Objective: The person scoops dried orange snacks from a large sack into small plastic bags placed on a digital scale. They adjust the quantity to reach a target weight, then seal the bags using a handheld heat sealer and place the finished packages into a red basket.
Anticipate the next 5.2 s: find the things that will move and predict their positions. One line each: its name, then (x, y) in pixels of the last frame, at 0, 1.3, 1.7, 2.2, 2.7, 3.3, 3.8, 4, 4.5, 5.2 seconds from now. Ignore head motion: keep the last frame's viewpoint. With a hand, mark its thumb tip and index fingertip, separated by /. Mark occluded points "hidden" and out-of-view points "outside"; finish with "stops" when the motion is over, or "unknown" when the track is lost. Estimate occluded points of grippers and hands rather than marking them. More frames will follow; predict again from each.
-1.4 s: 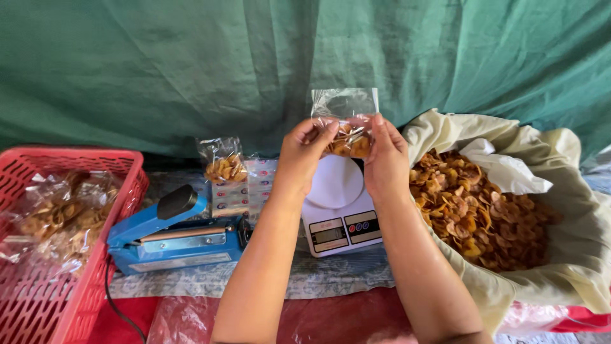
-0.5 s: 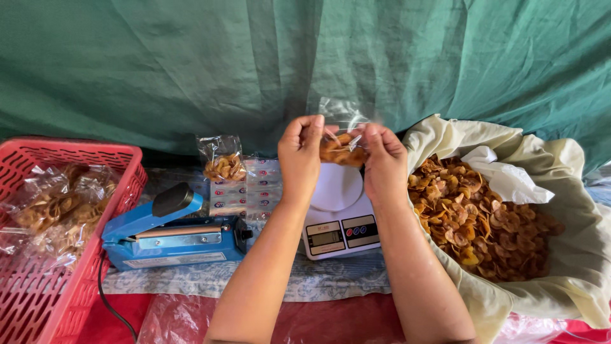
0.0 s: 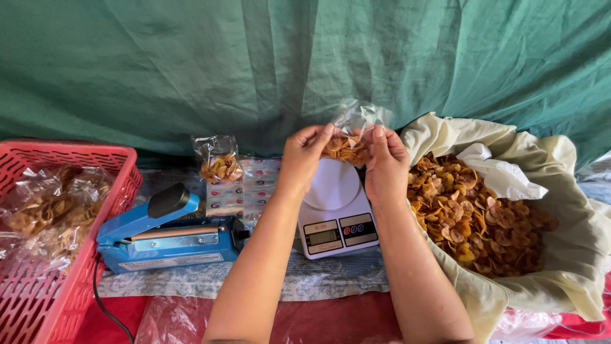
clear bag of orange chips: (352, 138) (342, 146) (344, 144) (352, 135) (361, 133) (348, 139) (337, 151) (316, 169) (253, 144) (224, 162)
left hand: (332, 130)/(337, 129) (329, 130)/(333, 130) (350, 155)/(347, 137) (335, 139)/(337, 132) (332, 137)/(335, 138) (326, 130)/(333, 131) (320, 136)/(328, 139) (297, 159)/(307, 160) (264, 188)/(245, 175) (206, 159)/(196, 145)
right hand: (381, 130)/(372, 130) (354, 141)/(351, 138) (363, 138)/(361, 138) (377, 135)/(372, 132) (388, 134)/(380, 134) (372, 136)/(367, 136) (360, 139)/(352, 140) (339, 148)/(331, 149) (275, 126)/(269, 129) (246, 146)/(243, 145)

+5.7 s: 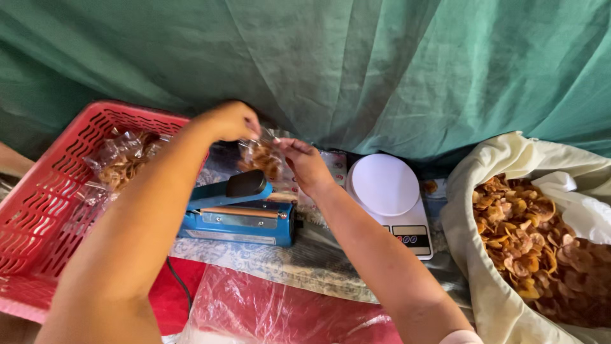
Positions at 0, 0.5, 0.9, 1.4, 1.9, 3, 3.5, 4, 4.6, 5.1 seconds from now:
clear bag of orange chips: (264, 157) (247, 140) stops
clear bag of orange chips: (260, 152) (243, 136) (247, 138) (247, 138) (247, 138) (247, 138) (247, 138) hidden hidden hidden
small clear plastic bag: hidden (323, 180) (323, 182) (341, 189) (361, 197) (429, 196) (436, 201) (485, 221) (473, 218) (474, 217)
left hand: (254, 139)/(255, 134) (243, 121)/(241, 118) (237, 117)/(234, 106) (367, 179)/(363, 156) (378, 155)/(380, 151) (435, 167)/(421, 151) (437, 179)/(429, 160) (477, 227)/(484, 219) (473, 226)/(480, 207) (452, 224)/(464, 198)
right hand: (285, 148)/(280, 144) (333, 204)/(328, 193) (330, 212)/(324, 198) (335, 213)/(326, 193) (356, 214)/(357, 204) (447, 194)/(454, 176) (451, 198)/(462, 182) (504, 209)/(510, 201) (484, 211)/(487, 197) (484, 229)/(480, 213)

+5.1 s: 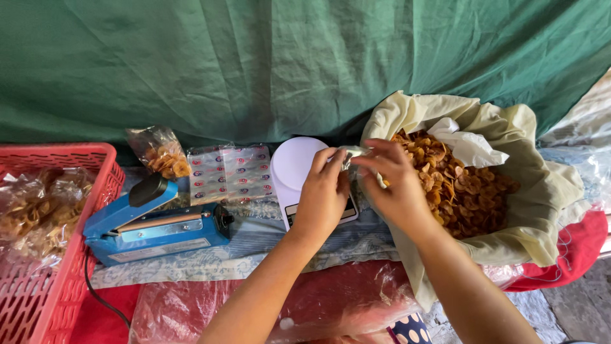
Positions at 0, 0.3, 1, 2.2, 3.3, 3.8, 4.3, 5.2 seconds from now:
small clear plastic bag: (356, 164) (351, 166) (348, 167) (372, 146) (355, 142) (339, 141) (340, 141) (347, 148)
left hand: (344, 176)/(345, 150) (343, 184)/(345, 150) (340, 173)/(340, 162) (371, 182)/(371, 178) (351, 152)/(356, 137) (344, 145)/(350, 141) (347, 156)/(355, 134) (342, 156)/(342, 134)
right hand: (367, 172)/(358, 159) (355, 171)/(356, 150) (362, 175)/(363, 145) (405, 140)/(405, 132) (388, 146)/(390, 140) (360, 154)/(356, 148) (393, 152)/(387, 146) (390, 138)/(393, 132)

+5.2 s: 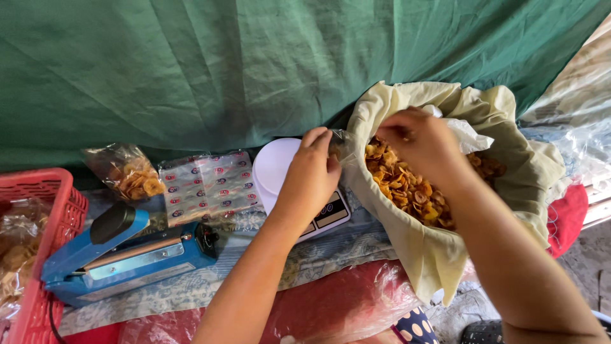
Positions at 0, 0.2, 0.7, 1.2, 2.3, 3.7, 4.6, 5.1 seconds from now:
left hand: (331, 159)/(329, 134) (324, 153)/(321, 129) (329, 154)/(325, 130) (324, 153)/(322, 129) (330, 157)/(328, 135) (326, 156)/(320, 133) (329, 158)/(326, 135) (319, 150)/(314, 127)
right hand: (381, 135)/(383, 128) (424, 161)/(420, 157) (427, 146)/(426, 139) (394, 133)/(393, 125) (363, 138)/(361, 128) (373, 138)/(366, 127) (352, 146)/(350, 134) (440, 214)/(421, 187)

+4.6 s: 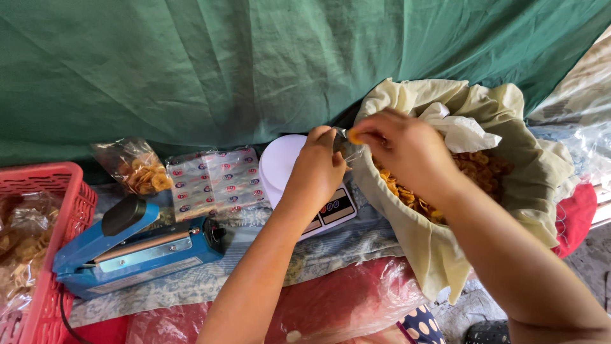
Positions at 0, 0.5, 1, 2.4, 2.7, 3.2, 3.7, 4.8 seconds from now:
left hand: (336, 154)/(333, 131) (327, 147)/(321, 123) (327, 149)/(324, 125) (330, 151)/(327, 128) (329, 149)/(326, 127) (331, 153)/(331, 130) (329, 150)/(326, 126) (325, 149)/(321, 125)
right hand: (360, 141)/(358, 130) (446, 212)/(427, 184) (437, 162)/(433, 154) (431, 152)/(422, 141) (418, 174)/(414, 160) (360, 142)/(354, 124) (451, 189)/(464, 160) (436, 185)/(428, 165)

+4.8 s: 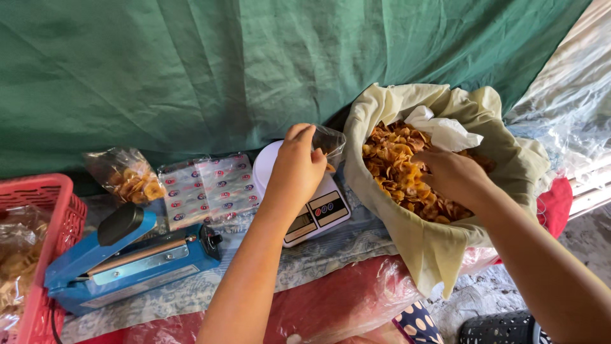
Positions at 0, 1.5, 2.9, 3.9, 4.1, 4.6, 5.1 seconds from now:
right hand: (423, 182)/(415, 164) (413, 177)/(423, 172) (401, 178)/(400, 174) (415, 181)/(417, 171) (409, 165)/(414, 161) (387, 136)/(390, 129) (409, 176)/(415, 170)

